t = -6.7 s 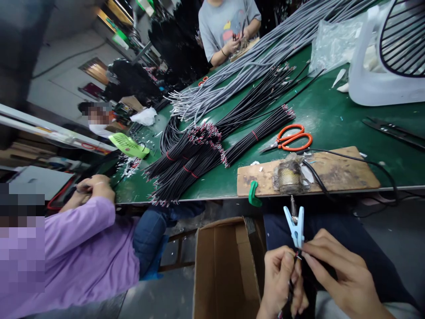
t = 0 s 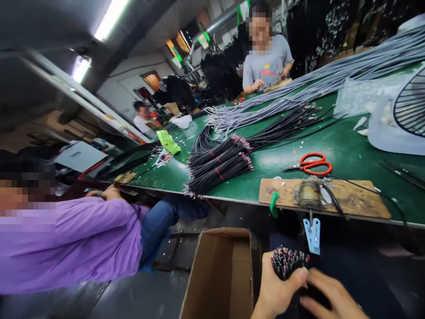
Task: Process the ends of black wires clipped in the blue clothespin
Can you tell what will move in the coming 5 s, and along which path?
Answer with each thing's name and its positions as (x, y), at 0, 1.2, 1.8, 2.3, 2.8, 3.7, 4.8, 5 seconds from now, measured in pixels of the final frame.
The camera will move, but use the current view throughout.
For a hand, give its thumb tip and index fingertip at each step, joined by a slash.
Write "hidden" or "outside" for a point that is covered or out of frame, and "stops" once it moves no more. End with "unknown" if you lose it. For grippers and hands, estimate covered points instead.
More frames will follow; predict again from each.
black wire bundle with red band: (290, 270) (294, 280) (286, 270) (290, 265) (289, 271) (286, 258) (292, 274) (292, 275)
left hand: (303, 271)/(284, 259) (312, 280)/(296, 270) (316, 271)/(310, 269) (316, 267)/(315, 268) (312, 276)/(308, 274) (310, 260)/(312, 262) (310, 274)/(291, 268) (311, 274)/(297, 270)
right hand: (306, 283)/(302, 273) (321, 270)/(319, 277) (313, 222)/(310, 240) (321, 221)/(311, 239) (315, 257)/(317, 272) (318, 218)/(301, 231) (317, 266)/(316, 273) (317, 264)/(314, 266)

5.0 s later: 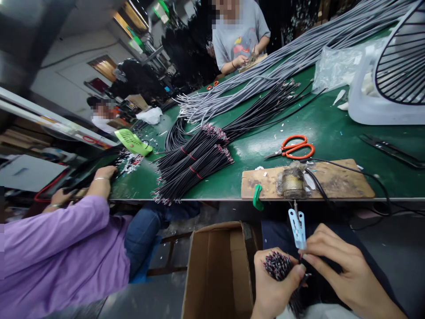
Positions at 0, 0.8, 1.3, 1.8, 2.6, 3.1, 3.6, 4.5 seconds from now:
black wire bundle with red band: (282, 270) (275, 271) (276, 261) (278, 267) (284, 271) (283, 268) (283, 266) (277, 258)
left hand: (300, 267)/(286, 263) (308, 272)/(299, 268) (306, 258)/(302, 258) (307, 270)/(304, 271) (303, 274)/(287, 264) (299, 267)/(288, 260) (305, 269)/(296, 260) (302, 257)/(298, 256)
right hand: (306, 255)/(302, 259) (302, 225)/(301, 235) (300, 214)/(293, 229) (311, 237)/(311, 247) (305, 255)/(303, 265) (306, 258)/(306, 267) (304, 253)/(304, 264) (303, 210)/(292, 226)

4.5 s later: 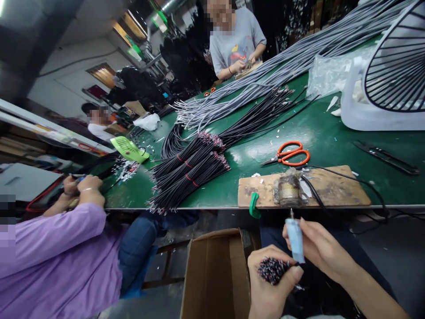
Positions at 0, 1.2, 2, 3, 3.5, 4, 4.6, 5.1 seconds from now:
black wire bundle with red band: (274, 271) (273, 279) (274, 278) (274, 289) (273, 289) (275, 283) (258, 268) (250, 262)
left hand: (300, 269)/(296, 269) (300, 278)/(297, 274) (294, 277)/(289, 268) (298, 280)/(295, 284) (295, 289)/(286, 282) (276, 263)/(276, 268) unknown
right hand: (300, 219)/(289, 236) (300, 223)/(285, 243) (298, 226)/(284, 242) (295, 268)/(299, 284) (297, 277)/(285, 278) (281, 273)/(285, 291) (248, 252)/(250, 253) (297, 273)/(294, 286)

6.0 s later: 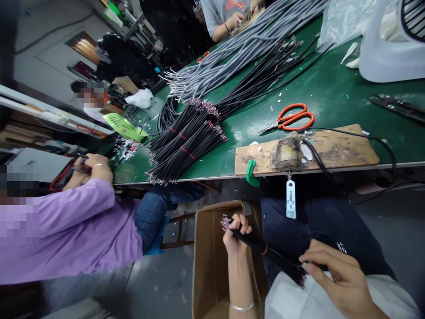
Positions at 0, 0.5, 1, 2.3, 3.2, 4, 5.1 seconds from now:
black wire bundle with red band: (264, 249) (264, 255) (264, 256) (296, 269) (312, 283) (313, 292) (309, 285)
left hand: (235, 222)/(236, 228) (263, 250)/(263, 254) (267, 252)/(266, 256) (330, 274)/(324, 272) (323, 277)/(331, 263) (331, 284)/(335, 276) (325, 272)/(328, 268)
right hand: (306, 263)/(303, 265) (302, 262)/(305, 272) (298, 263)/(303, 274) (338, 263)/(327, 253) (351, 266)/(335, 263) (344, 271)/(338, 272) (341, 262)/(333, 264)

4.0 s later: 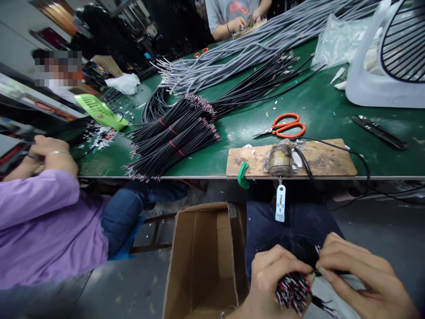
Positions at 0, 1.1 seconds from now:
left hand: (310, 284)/(314, 276) (305, 272)/(308, 269)
right hand: (322, 271)/(317, 273) (319, 263)/(312, 265)

